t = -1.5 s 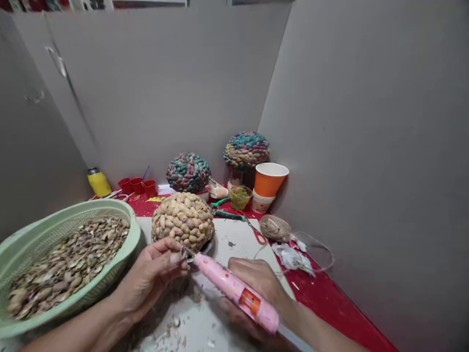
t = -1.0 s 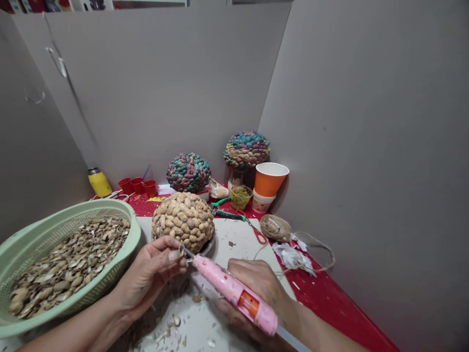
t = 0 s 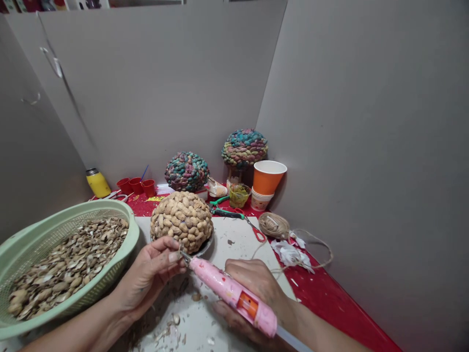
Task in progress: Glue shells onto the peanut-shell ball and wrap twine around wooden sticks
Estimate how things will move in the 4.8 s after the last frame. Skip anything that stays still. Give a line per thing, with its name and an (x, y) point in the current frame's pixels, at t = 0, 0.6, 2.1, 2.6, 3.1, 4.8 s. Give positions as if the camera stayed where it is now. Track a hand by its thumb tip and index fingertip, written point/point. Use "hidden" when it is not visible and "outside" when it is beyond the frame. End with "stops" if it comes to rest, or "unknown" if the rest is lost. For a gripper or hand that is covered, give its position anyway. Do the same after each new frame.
pink hot glue gun: (232, 292) (230, 294) (224, 202) (225, 203) (226, 203) (224, 209)
left hand: (181, 254)/(178, 248) (180, 251)/(177, 245) (165, 239)/(172, 239) (165, 234)/(170, 237) stops
right hand: (213, 299)/(232, 305) (212, 299)/(234, 304) (209, 215)/(206, 205) (211, 215)/(207, 206) (213, 213)/(208, 205) (210, 218)/(207, 213)

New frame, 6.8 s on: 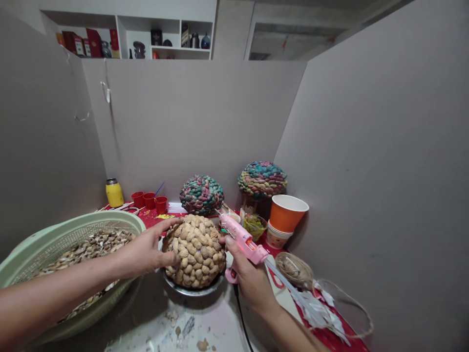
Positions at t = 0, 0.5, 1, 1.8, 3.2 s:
pink hot glue gun: (243, 241) (242, 241) (229, 250) (207, 247) (207, 248)
right hand: (223, 252)/(220, 249) (223, 252)/(223, 253) (206, 248)/(208, 236) (195, 251)/(196, 235) (196, 252)/(197, 239)

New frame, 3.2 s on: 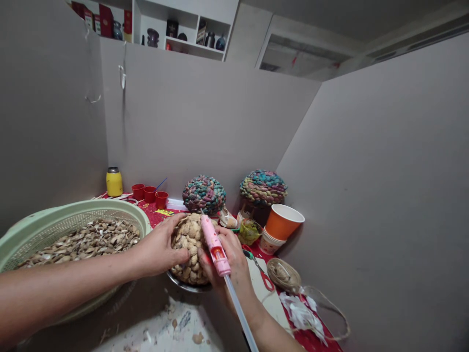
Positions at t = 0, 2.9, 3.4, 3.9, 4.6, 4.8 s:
pink hot glue gun: (215, 246) (276, 284) (259, 276) (240, 291) (232, 299) (236, 307)
left hand: (185, 253)/(193, 216) outside unknown
right hand: (203, 249)/(205, 236) (257, 281)/(254, 282) (248, 283)/(252, 283) (247, 310)/(249, 300) (239, 307)/(240, 287) (230, 263)/(232, 235)

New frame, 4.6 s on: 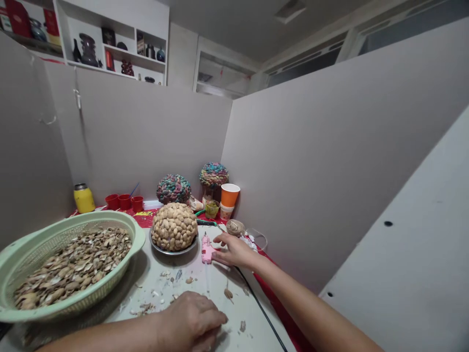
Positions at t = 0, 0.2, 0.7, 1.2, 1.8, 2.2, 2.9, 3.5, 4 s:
unpainted peanut-shell ball: (174, 227) (174, 227) (176, 230) (177, 229) (189, 211) (199, 203) (199, 204) (196, 200) (197, 199)
left hand: (216, 333)/(226, 331) (215, 324)/(227, 307) (172, 248)/(161, 225) (171, 244)/(156, 225) (170, 240)/(155, 217) (173, 239)/(158, 215) (184, 238)/(161, 208) (182, 222)/(165, 204) (184, 221)/(166, 204)
right hand: (213, 254)/(212, 244) (201, 228)/(200, 212) (180, 221)/(184, 194) (180, 221)/(184, 199) (209, 202)/(205, 191) (223, 199)/(210, 190) (220, 201)/(215, 188) (215, 207)/(220, 181) (209, 208)/(221, 175)

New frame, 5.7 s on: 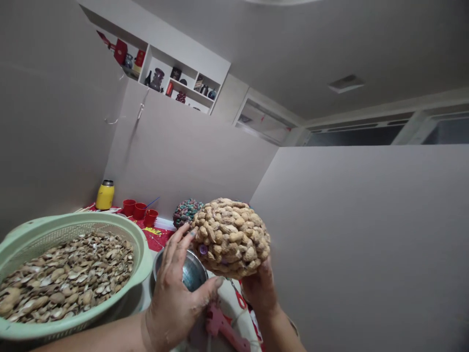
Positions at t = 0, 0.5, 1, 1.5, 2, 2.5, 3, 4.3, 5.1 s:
unpainted peanut-shell ball: (229, 238) (231, 237) (233, 234) (233, 228) (242, 237) (222, 244) (216, 247) (201, 230) (215, 256)
left hand: (211, 271)/(197, 232) (206, 262)/(191, 228) (211, 258)/(196, 226) (213, 253)/(206, 229) (218, 257)/(223, 249) (200, 262)/(209, 254) (195, 262)/(200, 263) (180, 251)/(189, 246) (192, 274)/(199, 276)

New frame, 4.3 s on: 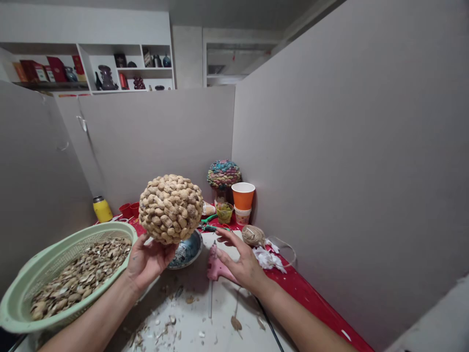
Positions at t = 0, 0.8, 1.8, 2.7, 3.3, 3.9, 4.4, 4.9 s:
unpainted peanut-shell ball: (171, 208) (188, 224) (179, 215) (200, 232) (209, 242) (211, 244) (217, 236) (217, 233)
metal bowl: (185, 249) (185, 249) (185, 249) (185, 249) (185, 249) (185, 249) (185, 249) (173, 249)
left hand: (154, 233)/(166, 226) (169, 247)/(178, 246) (161, 238)/(169, 236) (180, 256)/(171, 234) (182, 270)/(179, 247) (184, 274)/(181, 249) (173, 263)/(170, 252) (182, 270)/(184, 276)
right hand: (218, 250)/(216, 231) (213, 254)/(213, 257) (213, 260)/(212, 243) (229, 240)/(225, 218) (242, 240)/(218, 233) (242, 240)/(219, 233) (243, 231)/(217, 231) (245, 228)/(215, 231)

